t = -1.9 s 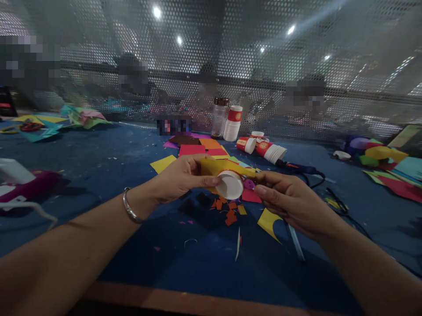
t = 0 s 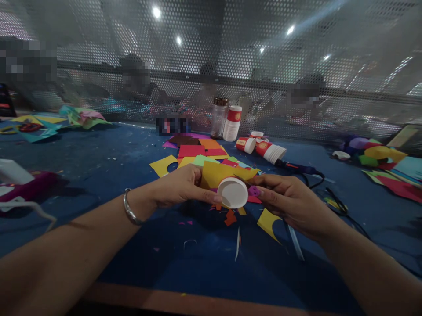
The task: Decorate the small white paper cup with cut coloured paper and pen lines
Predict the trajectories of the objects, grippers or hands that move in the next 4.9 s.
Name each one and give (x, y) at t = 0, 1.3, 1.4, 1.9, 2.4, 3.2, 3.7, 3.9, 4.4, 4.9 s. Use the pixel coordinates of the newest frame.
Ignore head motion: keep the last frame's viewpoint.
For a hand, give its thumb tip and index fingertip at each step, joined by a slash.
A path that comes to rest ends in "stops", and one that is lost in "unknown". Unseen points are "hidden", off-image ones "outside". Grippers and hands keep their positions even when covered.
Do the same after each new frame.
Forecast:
yellow paper sheet: (223, 173) (225, 162) (226, 162) (227, 164) (228, 165) (229, 166) (229, 167) (229, 167) (229, 169) (233, 165)
left hand: (228, 204)/(230, 193) (225, 185)/(216, 160) (225, 186)/(216, 160) (225, 187)/(218, 159) (227, 186)/(220, 156) (230, 187)/(222, 155) (230, 188)/(223, 156) (230, 188)/(223, 155) (230, 188)/(223, 156) (228, 194)/(225, 179)
right hand: (248, 188)/(241, 195) (252, 185)/(257, 198) (252, 186)/(259, 199) (254, 185)/(257, 198) (253, 186)/(250, 197) (251, 187)/(249, 198) (250, 187)/(247, 197) (250, 188)/(245, 197) (248, 189)/(243, 198) (250, 187)/(247, 197)

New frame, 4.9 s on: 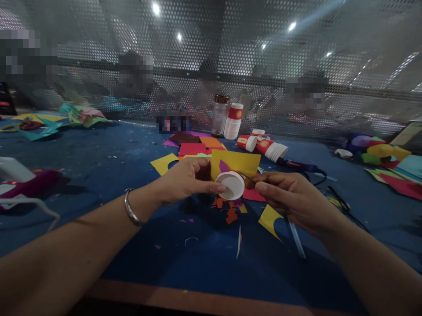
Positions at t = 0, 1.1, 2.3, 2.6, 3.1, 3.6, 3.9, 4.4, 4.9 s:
small white paper cup base with purple pieces: (230, 186) (230, 187) (227, 189) (227, 191) (228, 194) (227, 191) stops
yellow paper sheet: (235, 163) (237, 163) (235, 167) (233, 168) (232, 169) (234, 172) (235, 171) (238, 170) (239, 170)
left hand: (230, 192)/(226, 177) (230, 189)/(212, 185) (233, 188)/(215, 188) (231, 190)/(213, 190) (233, 194)/(210, 190) (227, 194)/(218, 190) (228, 195)/(218, 193) (230, 194)/(223, 188) (231, 194)/(225, 189)
right hand: (252, 185)/(249, 195) (252, 185)/(246, 194) (246, 188)/(241, 193) (245, 190)/(241, 195) (245, 191)/(239, 195) (245, 191)/(240, 195) (245, 191)/(240, 196) (247, 189)/(240, 194) (246, 189)/(238, 192)

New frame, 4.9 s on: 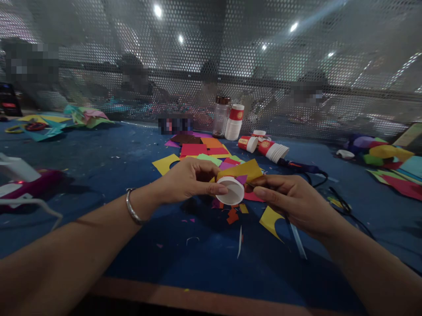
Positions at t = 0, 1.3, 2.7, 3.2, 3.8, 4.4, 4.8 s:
small white paper cup base with purple pieces: (230, 190) (231, 194) (227, 186) (229, 180) (233, 185) stops
yellow paper sheet: (240, 170) (239, 173) (239, 173) (239, 168) (231, 168) stops
left hand: (232, 194)/(226, 189) (233, 196)/(219, 195) (234, 186)/(226, 177) (230, 185)/(222, 159) (232, 187)/(226, 153) (232, 183)/(225, 145) (232, 183)/(226, 138)
right hand: (247, 189)/(239, 192) (246, 191)/(239, 195) (248, 187)/(246, 196) (251, 185)/(248, 193) stops

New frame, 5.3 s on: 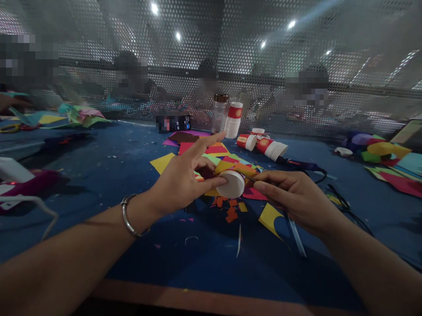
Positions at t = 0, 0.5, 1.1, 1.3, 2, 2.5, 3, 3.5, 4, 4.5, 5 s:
small white paper cup base with purple pieces: (230, 184) (229, 185) (228, 186) (228, 187) (228, 189) (228, 180) (234, 185) (239, 179) (234, 173) (232, 170) (233, 190)
yellow paper sheet: (229, 168) (227, 168) (226, 168) (225, 170) (225, 170) (217, 171) (215, 200) stops
small dark metal snips: (250, 179) (249, 180) (248, 181) (247, 181) (248, 178) (249, 176) (254, 177) (264, 173) (267, 167) (266, 166) (264, 170)
left hand: (230, 183)/(223, 134) (230, 182)/(226, 134) (229, 183)/(224, 134) (230, 185)/(226, 135) (229, 185)/(223, 134) (227, 179)/(215, 134) (235, 185)/(221, 139) (233, 184)/(226, 159) (231, 179)/(223, 170) (228, 175)/(221, 167) (236, 201)/(234, 185)
right hand: (249, 185)/(249, 194) (248, 186)/(247, 194) (247, 185)/(245, 194) (246, 186)/(243, 193) (249, 184)/(247, 193) (247, 183)/(245, 187) (240, 185)/(244, 184) (247, 177)/(254, 182) (254, 173)/(259, 180) (253, 174)/(261, 182) (250, 178)/(257, 183)

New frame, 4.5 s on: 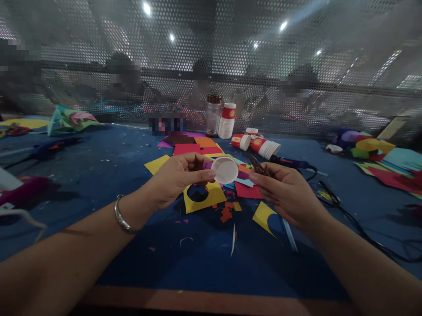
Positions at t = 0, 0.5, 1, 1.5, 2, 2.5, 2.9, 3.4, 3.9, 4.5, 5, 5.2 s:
small white paper cup base with purple pieces: (225, 170) (226, 190) (225, 191) (223, 182) (223, 183) (224, 182) (225, 185) (225, 186) stops
small dark metal snips: (257, 165) (255, 169) (253, 165) (243, 176) (246, 182) stops
left hand: (221, 175)/(214, 167) (229, 201)/(228, 184) (229, 192)/(223, 183) (224, 185)/(217, 175) (222, 187)/(218, 177) (220, 185)/(217, 179) (224, 188)/(219, 181) (225, 191)/(219, 181) (220, 188)/(220, 180) (222, 189)/(224, 180) stops
right hand: (244, 173)/(254, 180) (242, 177)/(250, 182) (247, 170)/(250, 182) (237, 182)/(238, 187) (236, 188)/(237, 190) (238, 190)/(237, 190) (238, 192)/(241, 194) (239, 191)/(244, 199) stops

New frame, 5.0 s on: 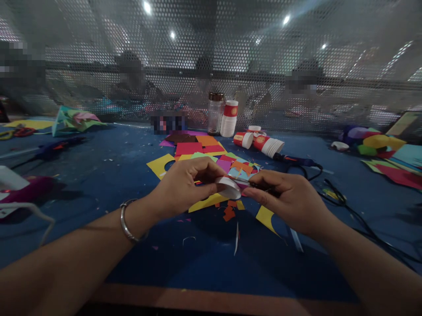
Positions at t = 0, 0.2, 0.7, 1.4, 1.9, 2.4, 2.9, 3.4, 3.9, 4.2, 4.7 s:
small dark metal snips: (247, 183) (248, 183) (246, 183) (247, 184) (245, 179) (246, 181) (247, 183) (247, 182) (246, 183) (246, 183) (253, 169)
left hand: (225, 188)/(225, 182) (227, 188)/(225, 180) (226, 190)/(222, 183) (225, 189)/(222, 181) (225, 189)/(221, 180) (228, 189)/(222, 180) (231, 189)/(224, 181) (234, 193)/(224, 182) (234, 194)/(224, 184) (237, 195)/(225, 184) (229, 186)/(219, 175)
right hand: (241, 190)/(247, 198) (242, 190)/(246, 198) (240, 191)/(245, 199) (241, 192)/(244, 197) (246, 182)/(246, 195) (247, 181)/(252, 199) (246, 183)/(250, 200) (245, 183)/(247, 198) (245, 184)/(245, 199) (245, 184)/(245, 200) (250, 171)/(260, 190)

